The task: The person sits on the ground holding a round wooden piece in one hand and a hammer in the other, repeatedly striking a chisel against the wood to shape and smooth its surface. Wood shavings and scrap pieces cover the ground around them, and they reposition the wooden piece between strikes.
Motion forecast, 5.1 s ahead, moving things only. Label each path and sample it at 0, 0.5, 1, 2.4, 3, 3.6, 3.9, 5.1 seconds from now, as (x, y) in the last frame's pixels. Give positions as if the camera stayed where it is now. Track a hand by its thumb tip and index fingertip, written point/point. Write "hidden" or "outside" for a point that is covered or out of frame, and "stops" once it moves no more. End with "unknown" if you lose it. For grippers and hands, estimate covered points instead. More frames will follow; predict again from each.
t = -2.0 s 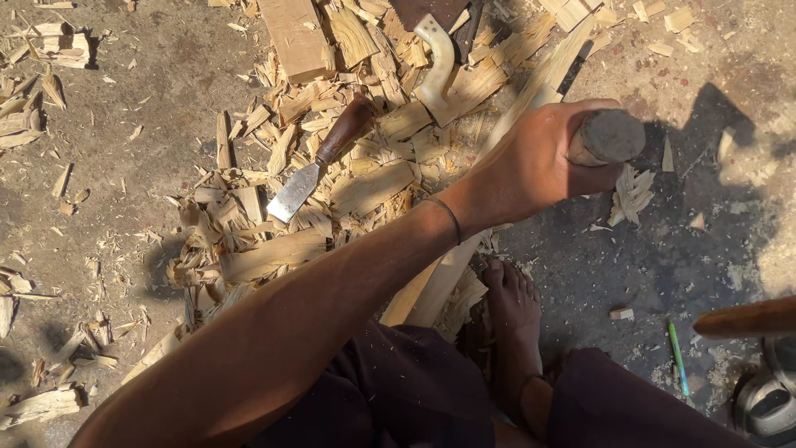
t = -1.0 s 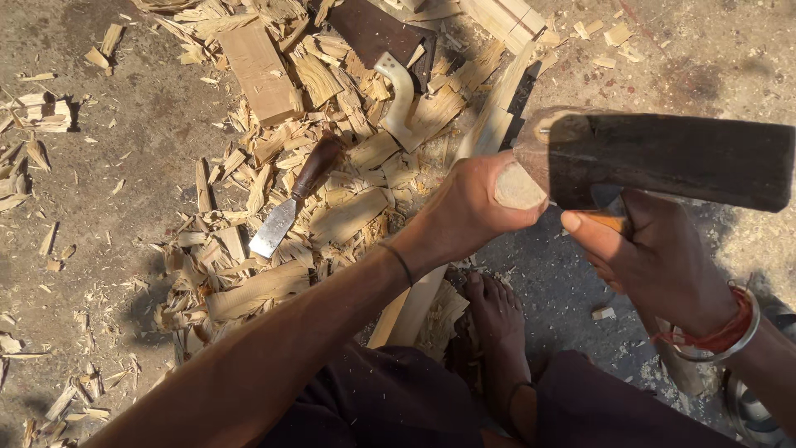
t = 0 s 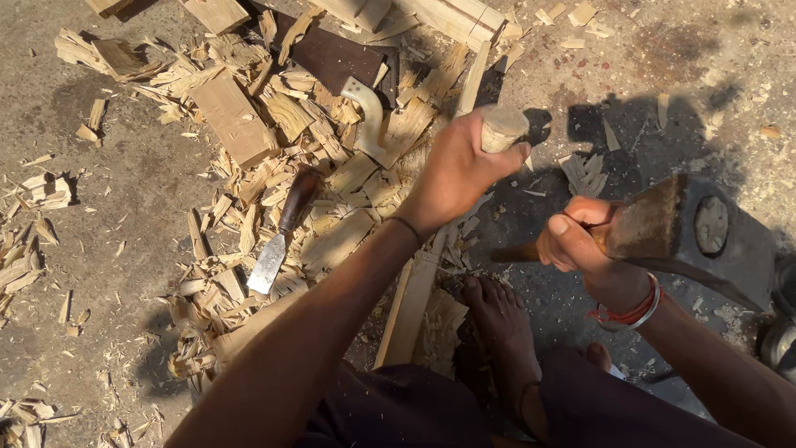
chisel with round pale wooden handle: (501, 129) (483, 175) (506, 189) (490, 174) (474, 179) (444, 189) (463, 221) (508, 163)
adze-style hammer with wooden handle: (653, 233) (680, 230) (687, 235) (623, 154) (607, 166) (640, 227) (660, 229) (719, 232)
left hand: (522, 155)/(515, 140) (530, 206)/(510, 196) (543, 221)/(527, 172) (521, 204)/(518, 175) (506, 203)/(500, 181) (473, 196)/(449, 158) (497, 230)/(480, 220) (535, 200)/(533, 174)
right hand: (559, 222)/(576, 249) (576, 227)/(591, 258) (580, 248)/(589, 268) (583, 244)/(590, 183) (559, 233)/(566, 226) (553, 226)/(564, 245) (566, 216)/(578, 240) (620, 212)/(627, 242)

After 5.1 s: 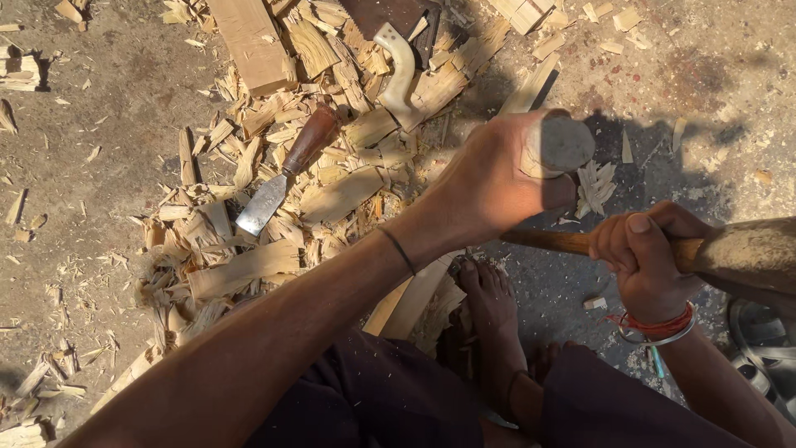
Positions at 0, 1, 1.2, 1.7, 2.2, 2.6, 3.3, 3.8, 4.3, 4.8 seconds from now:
chisel with round pale wooden handle: (557, 146) (553, 189) (553, 205) (527, 210) (564, 194) (549, 195) (560, 135) (552, 164) (478, 191) (483, 194)
adze-style hammer with wooden handle: (734, 255) (715, 275) (714, 265) (652, 205) (738, 174) (729, 314) (708, 262) (714, 283) (726, 293) (724, 285)
left hand: (577, 189)/(579, 163) (560, 238)/(572, 161) (555, 247)/(575, 167) (548, 251)/(572, 196) (558, 238)/(563, 185) (551, 240)/(560, 170) (571, 191)/(570, 160) (586, 190)/(574, 171) (550, 210)/(531, 190) (543, 211)/(519, 196)
right hand: (641, 220)/(640, 250) (627, 232)/(629, 256) (625, 234)/(625, 257) (612, 250)/(622, 230) (618, 243)/(627, 231) (588, 249)/(600, 245) (622, 241)/(627, 265) (625, 245)/(624, 275) (626, 251)/(628, 280) (623, 245)/(626, 275)

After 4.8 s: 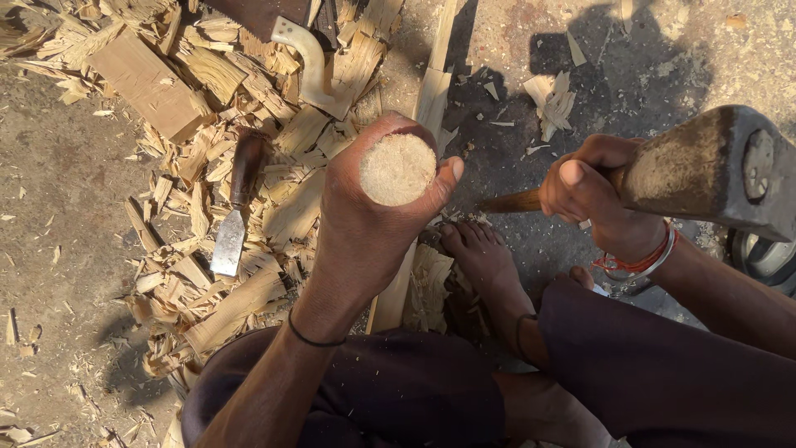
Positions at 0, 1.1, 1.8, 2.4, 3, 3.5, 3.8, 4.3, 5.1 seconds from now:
chisel with round pale wooden handle: (398, 171) (365, 323) (365, 322) (365, 322) (367, 321) (369, 320) (369, 321) (370, 322) (391, 317)
adze-style hammer with wooden handle: (684, 172) (652, 200) (659, 201) (660, 202) (657, 204) (659, 204) (659, 205) (658, 206) (644, 205)
left hand: (463, 165)/(435, 158) (420, 296)/(410, 280) (427, 292)/(411, 279) (428, 295)/(413, 282) (429, 293)/(412, 278) (431, 294)/(414, 278) (431, 294)/(414, 278) (432, 297)/(415, 281) (445, 280)/(430, 269)
right hand: (570, 165)/(586, 193) (445, 246)/(440, 222) (446, 247)/(442, 223) (446, 245)/(440, 221) (445, 245)/(441, 220) (445, 246)/(441, 220) (446, 245)/(441, 219) (445, 246)/(441, 220) (451, 250)/(444, 226)

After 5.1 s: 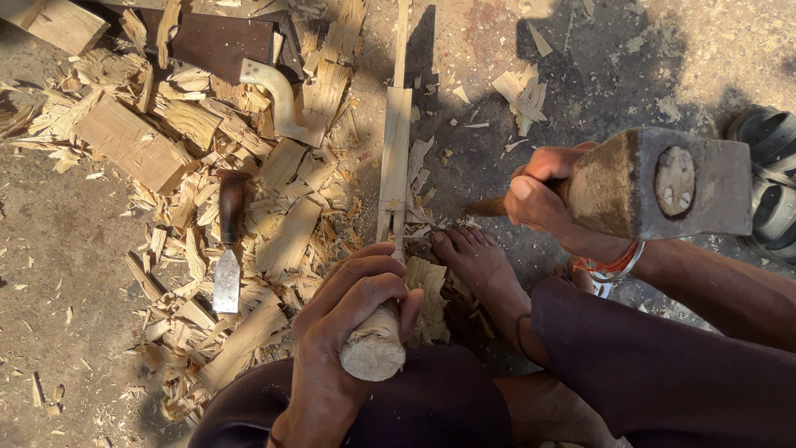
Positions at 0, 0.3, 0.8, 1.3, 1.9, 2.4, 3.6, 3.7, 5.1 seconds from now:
chisel with round pale wooden handle: (374, 341) (379, 285) (399, 203) (413, 181) (429, 155) (423, 150) (445, 137) (446, 138) (436, 166)
adze-style hammer with wooden handle: (634, 184) (603, 202) (614, 87) (508, 114) (540, 76) (532, 85) (543, 46) (574, 19) (607, 65)
left hand: (425, 296)/(407, 288) (422, 258)/(408, 247) (425, 209)/(411, 182) (461, 181)/(449, 146) (469, 178)/(455, 143) (478, 165)/(459, 139) (474, 163)/(447, 117) (474, 165)/(444, 113) (466, 178)/(443, 169)
right hand: (449, 257)/(438, 234) (445, 246)/(431, 224) (444, 238)/(432, 218) (502, 189)/(485, 150) (523, 175)/(520, 142) (516, 168)/(524, 146) (541, 154)/(568, 157) (522, 181)/(538, 157) (532, 172)/(538, 165)

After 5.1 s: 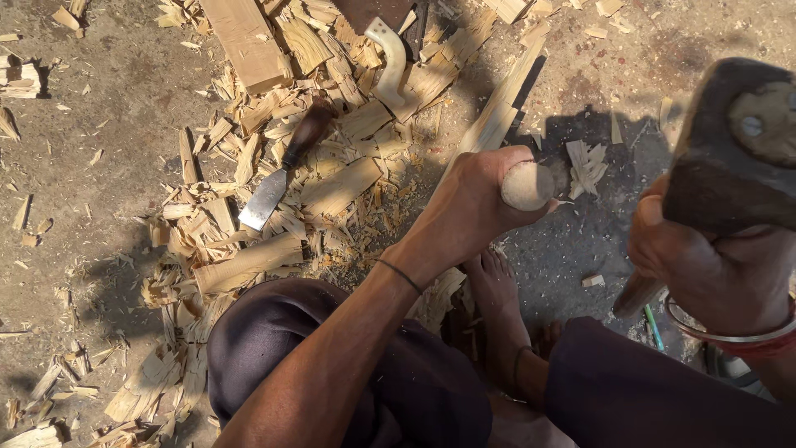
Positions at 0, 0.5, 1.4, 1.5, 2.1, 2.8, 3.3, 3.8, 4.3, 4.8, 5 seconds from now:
chisel with round pale wooden handle: (527, 187) (485, 231) (531, 98) (522, 133) (445, 175) (469, 187) (523, 163) (518, 132) (524, 132) (479, 126) (499, 116)
adze-style hammer with wooden handle: (728, 168) (693, 234) (705, 225) (702, 230) (714, 220) (711, 221) (668, 281) (711, 261) (679, 295) (598, 77) (647, 37)
left hand: (550, 209)/(531, 193) (527, 213)/(498, 198) (546, 119)/(543, 95) (536, 157)/(537, 138) (496, 189)/(484, 177) (514, 204)/(506, 175) (544, 197)/(544, 141) (537, 174)/(537, 124) (541, 176)/(541, 116) (519, 152)/(510, 98) (523, 156)/(522, 114)
right hand: (619, 226)/(622, 224) (596, 219)/(607, 233) (620, 197)/(623, 228) (616, 202)/(620, 232) (625, 195)/(624, 224) (624, 194)/(623, 221) (683, 189)/(664, 193) (737, 178)/(738, 210) (745, 219)/(752, 237) (576, 163)/(576, 152) (514, 180)/(524, 147)

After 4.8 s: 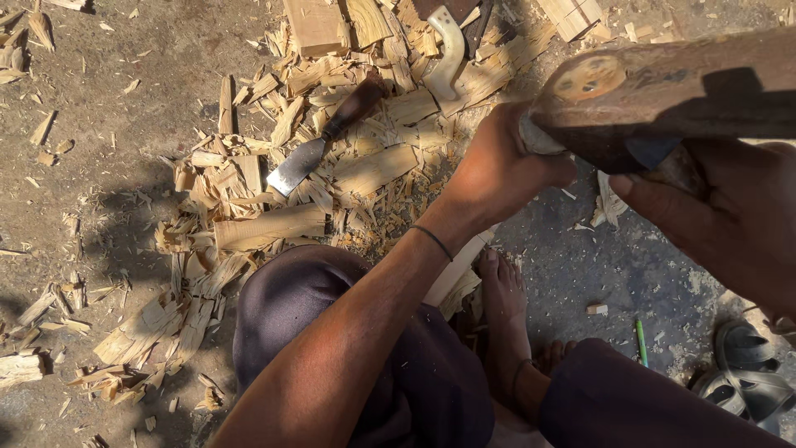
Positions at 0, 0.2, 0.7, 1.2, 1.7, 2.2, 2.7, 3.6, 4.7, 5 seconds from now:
chisel with round pale wooden handle: (540, 134) (560, 128) (590, 151) (580, 163) (559, 179) (562, 226) (588, 192) (545, 198) (557, 141) (594, 102)
adze-style hammer with wooden handle: (665, 109) (744, 78) (717, 108) (695, 146) (672, 168) (706, 327) (712, 341) (661, 219) (720, 272) (727, 254)
left hand: (576, 167)/(577, 112) (578, 172)/(583, 131) (593, 191)/(600, 150) (588, 204)/(595, 162) (580, 209)/(578, 164) (598, 234)/(606, 205) (598, 230)/(595, 167) (594, 221)/(587, 190) (596, 163)/(587, 138) (596, 123)/(589, 97)
right hand: (626, 189)/(622, 179) (572, 193)/(581, 163) (619, 221)/(634, 166) (651, 224)/(662, 167) (647, 238)/(652, 190) (687, 251)/(695, 205) (743, 265)/(741, 222) (634, 242)/(628, 213) (626, 245)/(634, 273) (624, 229)/(629, 256)

